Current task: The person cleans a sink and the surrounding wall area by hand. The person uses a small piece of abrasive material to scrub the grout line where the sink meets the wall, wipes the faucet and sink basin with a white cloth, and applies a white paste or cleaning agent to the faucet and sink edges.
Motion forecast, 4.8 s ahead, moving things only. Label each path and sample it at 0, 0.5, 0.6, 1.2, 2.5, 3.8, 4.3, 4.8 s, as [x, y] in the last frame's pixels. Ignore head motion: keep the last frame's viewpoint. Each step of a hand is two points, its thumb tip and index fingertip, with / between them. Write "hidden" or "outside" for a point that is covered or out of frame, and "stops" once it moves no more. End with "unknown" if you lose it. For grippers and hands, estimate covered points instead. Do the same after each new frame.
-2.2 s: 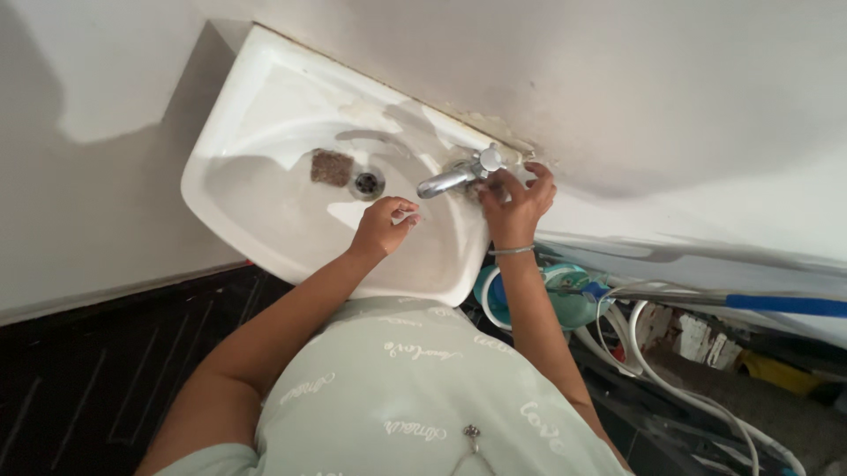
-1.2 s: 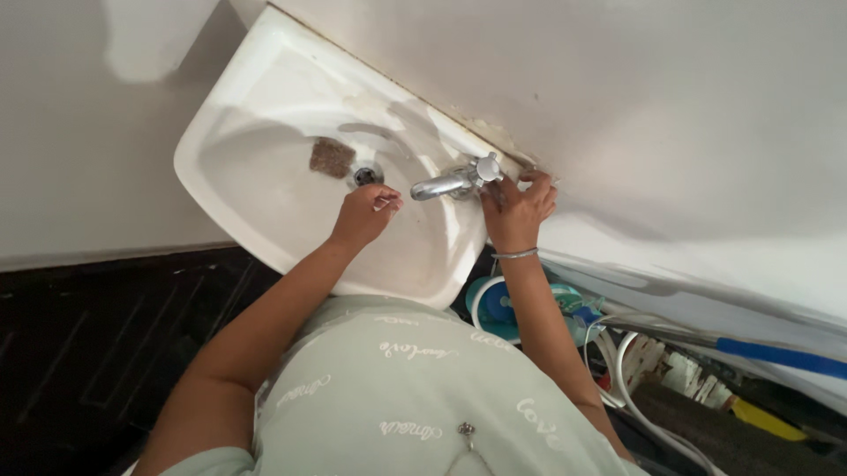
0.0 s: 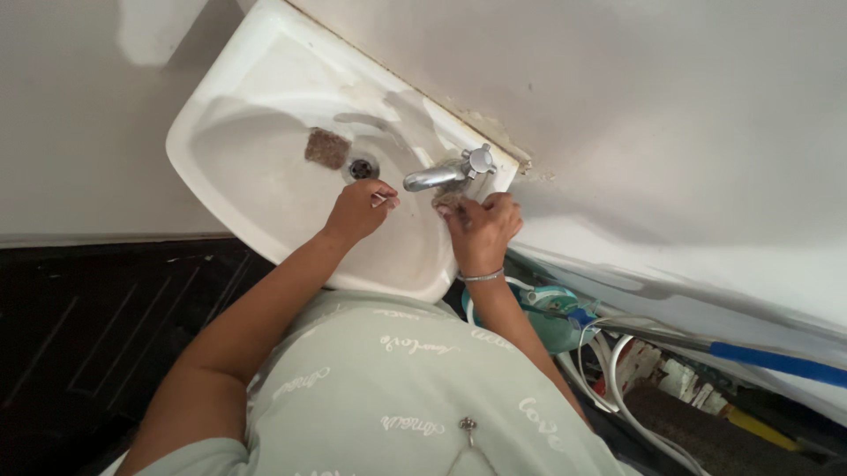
small grey-brown soapy scrubbing wad: [449, 201] [470, 198] [472, 199] [436, 207] [428, 152] [440, 193] [478, 186] [472, 162]
left hand: [395, 201]/[394, 196] [396, 202]/[395, 198] [398, 204]/[395, 199] [419, 224]/[407, 217] [427, 175]/[431, 158] [419, 206]/[437, 192] [405, 196]/[413, 189] [413, 184]/[418, 180]
right hand: [453, 210]/[466, 196] [474, 207]/[483, 188] [477, 206]/[484, 187] [431, 213]/[440, 205] [484, 200]/[483, 194] [433, 201]/[448, 182] [489, 188]/[494, 177] [506, 185]/[497, 166]

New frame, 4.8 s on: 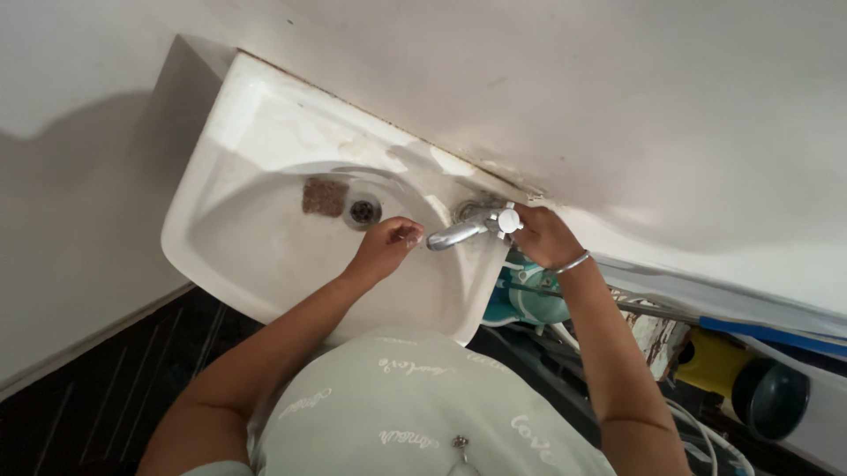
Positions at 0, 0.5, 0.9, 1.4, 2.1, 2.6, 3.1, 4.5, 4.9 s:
small grey-brown soapy scrubbing wad: [475, 213] [466, 192] [465, 193] [452, 194] [443, 202] [441, 196] [442, 192] [439, 189] [422, 198]
left hand: [419, 237]/[422, 231] [457, 205]/[466, 164] [454, 197]/[481, 172] [434, 196]/[452, 196] [429, 203]/[446, 202] [429, 200]/[441, 197] [434, 193]/[443, 193] [430, 199]/[439, 192] [416, 209]/[424, 204]
right hand: [509, 228]/[498, 210] [478, 189]/[461, 194] [482, 190]/[481, 189] [508, 188]/[506, 192] [507, 188]/[502, 193] [553, 200]/[522, 192] [564, 211]/[516, 193] [554, 208]/[511, 191] [552, 206]/[510, 190]

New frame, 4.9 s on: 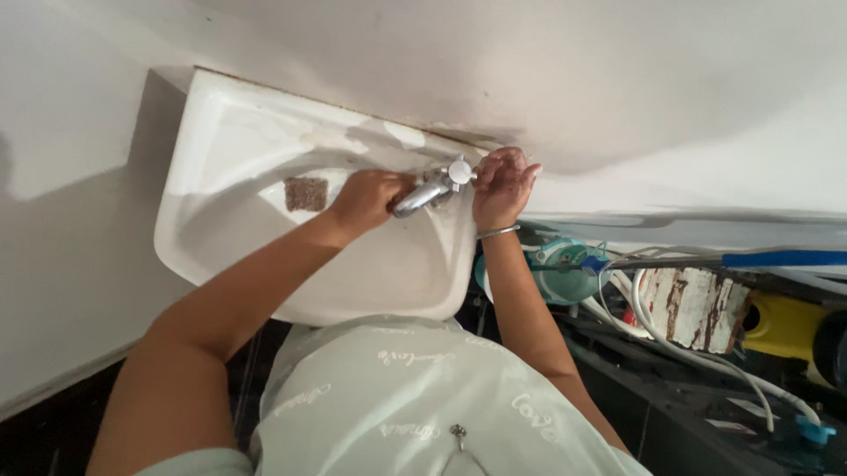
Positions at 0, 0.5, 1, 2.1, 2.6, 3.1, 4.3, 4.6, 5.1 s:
small grey-brown soapy scrubbing wad: [413, 184] [388, 229] [455, 237] hidden hidden [423, 161] hidden hidden [408, 208]
left hand: [408, 195]/[415, 189] [386, 242]/[393, 229] [451, 230]/[450, 244] [404, 197]/[403, 187] [437, 159]/[463, 148] [410, 169]/[418, 167] [445, 165]/[448, 168] [419, 169]/[430, 164] [408, 214]/[413, 200]
right hand: [542, 168]/[498, 160] [550, 169]/[512, 164] [446, 253]/[455, 214] [478, 189]/[472, 170] [472, 173]/[468, 160] [466, 195]/[465, 189] [468, 187]/[469, 181] stops

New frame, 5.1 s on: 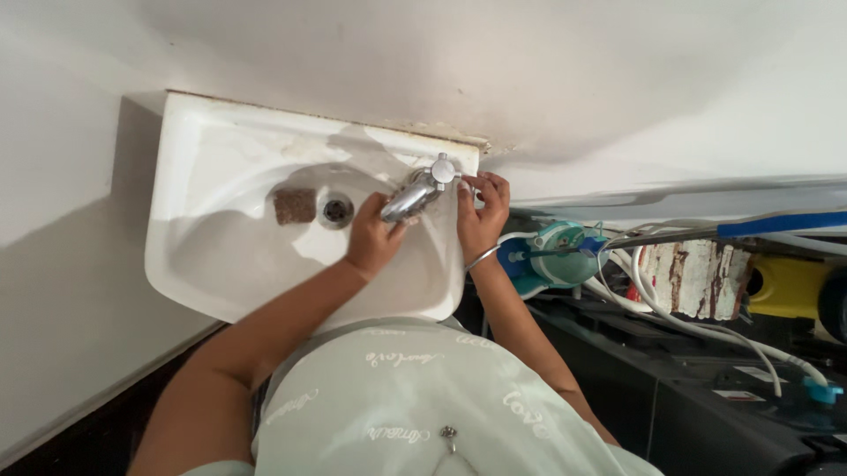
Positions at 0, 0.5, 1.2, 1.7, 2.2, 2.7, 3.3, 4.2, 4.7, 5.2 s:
small grey-brown soapy scrubbing wad: [406, 216] [406, 214] [423, 218] [444, 224] [411, 220] [395, 181] [399, 175] hidden hidden [407, 216]
left hand: [407, 222]/[409, 207] [404, 219]/[415, 210] [423, 238]/[428, 233] [438, 241]/[441, 232] [402, 224]/[410, 218] [384, 188]/[388, 177] [392, 192]/[396, 183] [423, 173]/[436, 169] [419, 171]/[424, 175] [393, 223]/[404, 215]

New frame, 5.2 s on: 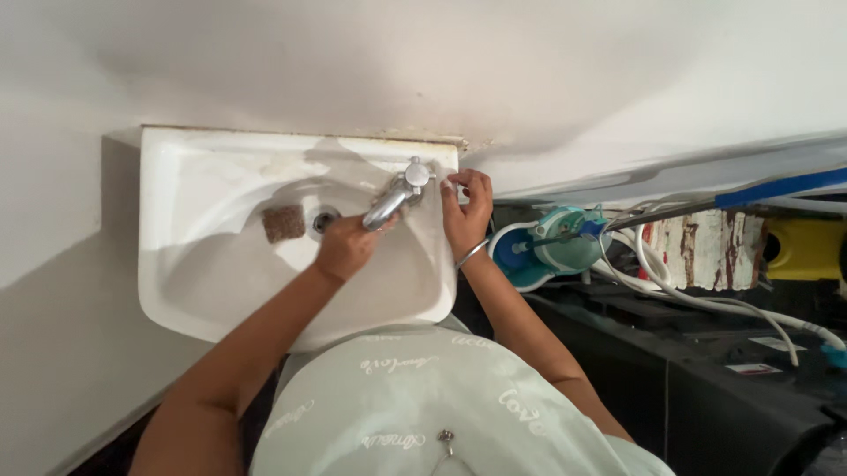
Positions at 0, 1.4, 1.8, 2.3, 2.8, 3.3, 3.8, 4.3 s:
small grey-brown soapy scrubbing wad: [394, 216] [445, 175] [445, 158] [446, 194] [468, 239] [466, 272] [465, 306] [464, 341]
left hand: [381, 225]/[391, 216] [431, 209]/[428, 179] [435, 197]/[436, 168] [426, 232]/[438, 202] [434, 233]/[445, 225] [391, 250]/[393, 240] [377, 255]/[376, 243] [372, 261]/[368, 250]
right hand: [445, 183]/[450, 179] [457, 198]/[462, 188] [457, 195]/[463, 186] [460, 194]/[465, 185] [467, 208]/[460, 199] [539, 223]/[537, 218] [554, 280]/[554, 273] [549, 340]/[550, 334]

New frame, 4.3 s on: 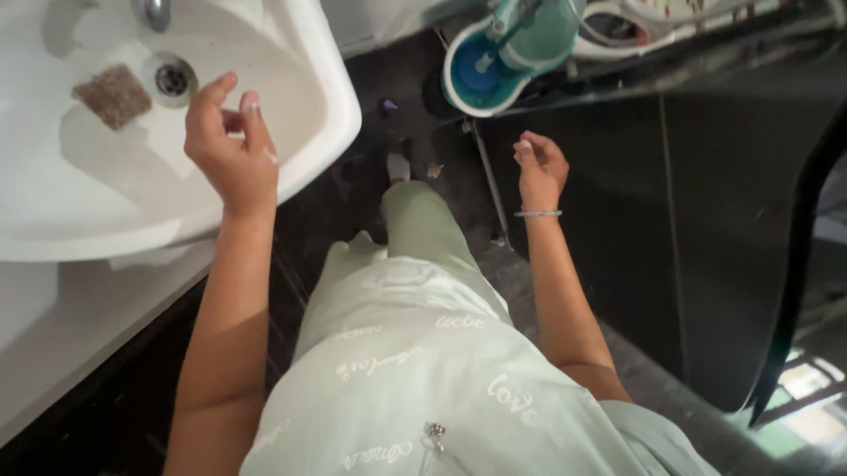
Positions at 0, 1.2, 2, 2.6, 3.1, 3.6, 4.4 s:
small grey-brown soapy scrubbing wad: [434, 169] [434, 169] [416, 162] [413, 127] [380, 118] [327, 109] [320, 31]
left hand: [252, 98]/[236, 83] [264, 146]/[257, 142] [269, 118]/[261, 115] [205, 62]/[196, 48] [291, 85]/[287, 71] [319, 106]/[324, 100] [278, 98]/[281, 89]
right hand: [524, 146]/[525, 137] [446, 191]/[451, 191] [415, 180]/[418, 175] [424, 121]/[427, 111] [400, 83]/[404, 58] [354, 106]/[342, 87] [343, 36]/[325, 11]

